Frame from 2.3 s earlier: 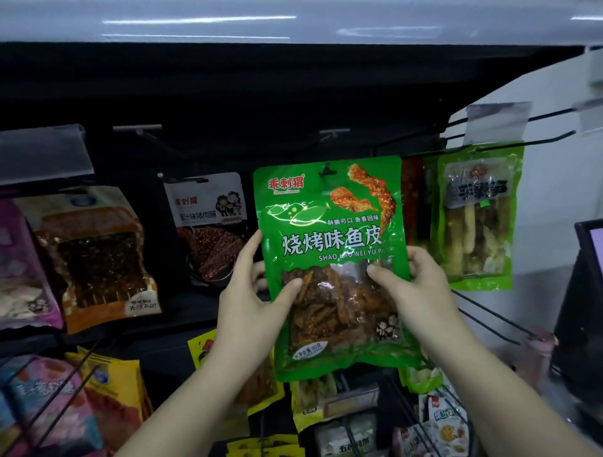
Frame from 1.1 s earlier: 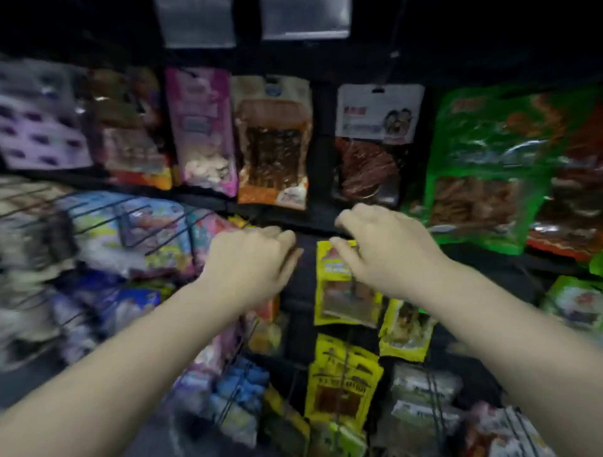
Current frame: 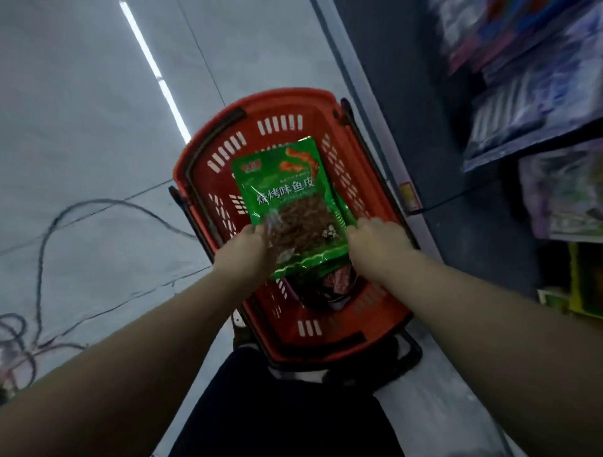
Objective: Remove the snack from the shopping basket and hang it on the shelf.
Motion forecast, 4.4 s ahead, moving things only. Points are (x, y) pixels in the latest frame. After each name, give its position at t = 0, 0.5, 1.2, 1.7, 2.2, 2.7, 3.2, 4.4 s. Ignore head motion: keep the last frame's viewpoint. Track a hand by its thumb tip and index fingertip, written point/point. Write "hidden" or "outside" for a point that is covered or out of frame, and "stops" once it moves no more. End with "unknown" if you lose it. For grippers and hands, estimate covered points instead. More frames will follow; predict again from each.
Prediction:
green fish skin snack bag: (290, 207) (296, 213) (330, 278) (455, 295) hidden hidden hidden hidden
left hand: (274, 240)/(264, 231) (295, 241)/(275, 225) (318, 310)/(307, 298) (310, 382)/(291, 345) unknown
right hand: (355, 243)/(353, 231) (328, 245)/(346, 224) (375, 308)/(382, 289) (515, 387)/(511, 338) unknown

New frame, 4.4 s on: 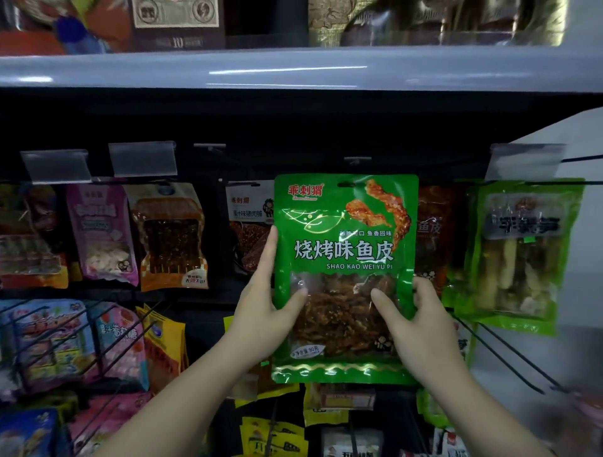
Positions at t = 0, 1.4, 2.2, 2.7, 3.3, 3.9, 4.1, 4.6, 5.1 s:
green fish skin snack bag: (345, 279) (338, 256) (338, 256) (338, 256) (338, 256) (338, 256) (338, 256) (338, 256) hidden
green fish skin snack bag: outside outside outside outside outside outside outside outside (323, 289)
left hand: (309, 289)/(274, 223) (301, 276)/(282, 230) outside outside outside outside outside outside (274, 286)/(254, 252)
right hand: (375, 292)/(387, 287) (352, 266)/(383, 239) outside outside outside outside outside outside/(29, 290) (350, 282)/(369, 269)

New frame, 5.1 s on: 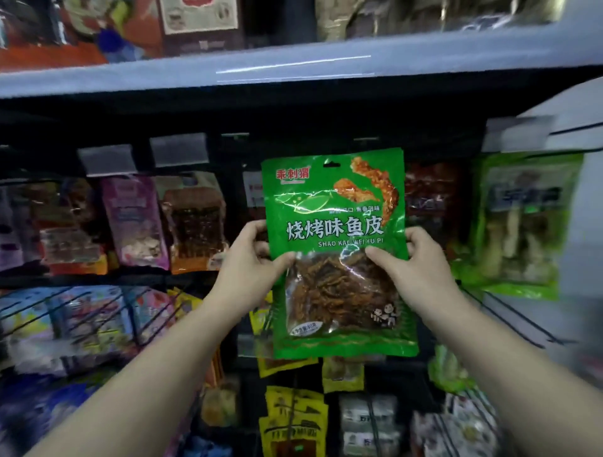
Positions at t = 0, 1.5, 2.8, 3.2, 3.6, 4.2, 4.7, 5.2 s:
green fish skin snack bag: (339, 254) (357, 231) hidden hidden hidden hidden hidden (361, 226)
white pork jerky bag: outside outside outside outside outside outside outside (40, 276)
left hand: (297, 253)/(278, 225) (322, 224)/(308, 213) outside outside outside outside outside (7, 290)/outside
right hand: (363, 246)/(379, 236) (376, 221)/(387, 217) outside outside outside outside outside (65, 280)/(70, 276)

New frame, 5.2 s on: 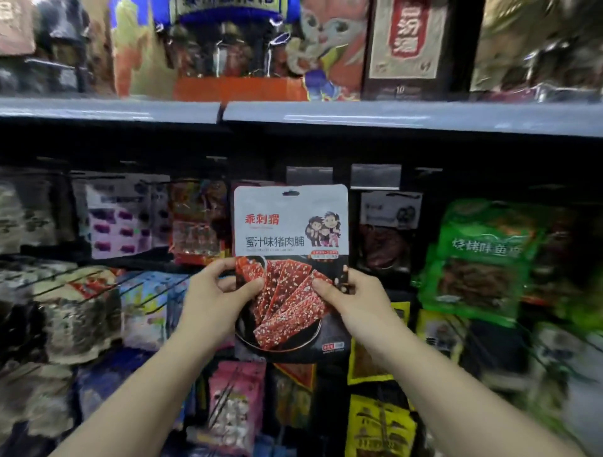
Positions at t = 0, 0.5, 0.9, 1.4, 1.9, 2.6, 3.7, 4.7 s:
white pork jerky bag: (291, 273) (393, 264) (416, 256) (413, 254) (407, 255) (392, 243) hidden hidden
left hand: (264, 281)/(257, 265) (366, 266)/(359, 254) (392, 256)/(386, 247) (392, 256)/(386, 249) (388, 257)/(382, 249) (378, 245)/(369, 240) outside outside
right hand: (312, 279)/(311, 277) (412, 276)/(408, 273) (437, 263)/(434, 261) (433, 262)/(430, 260) (427, 261)/(425, 262) (405, 248)/(408, 251) outside outside

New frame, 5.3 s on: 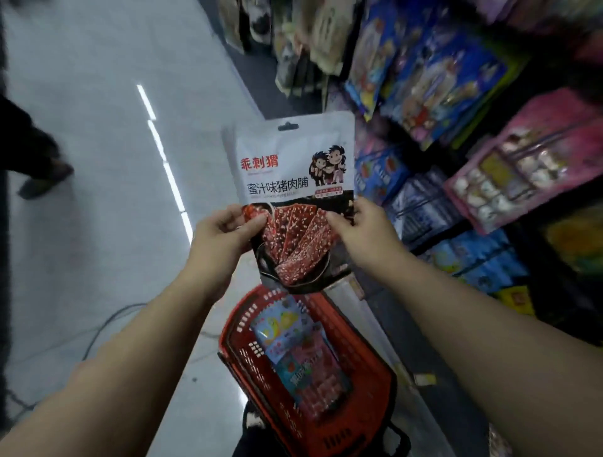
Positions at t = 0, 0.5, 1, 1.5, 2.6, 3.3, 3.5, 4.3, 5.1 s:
pink and teal strawberry candy bag: (312, 375) (312, 375) (312, 375) (312, 375) (312, 375) (312, 375) (312, 375) (308, 364) (299, 245)

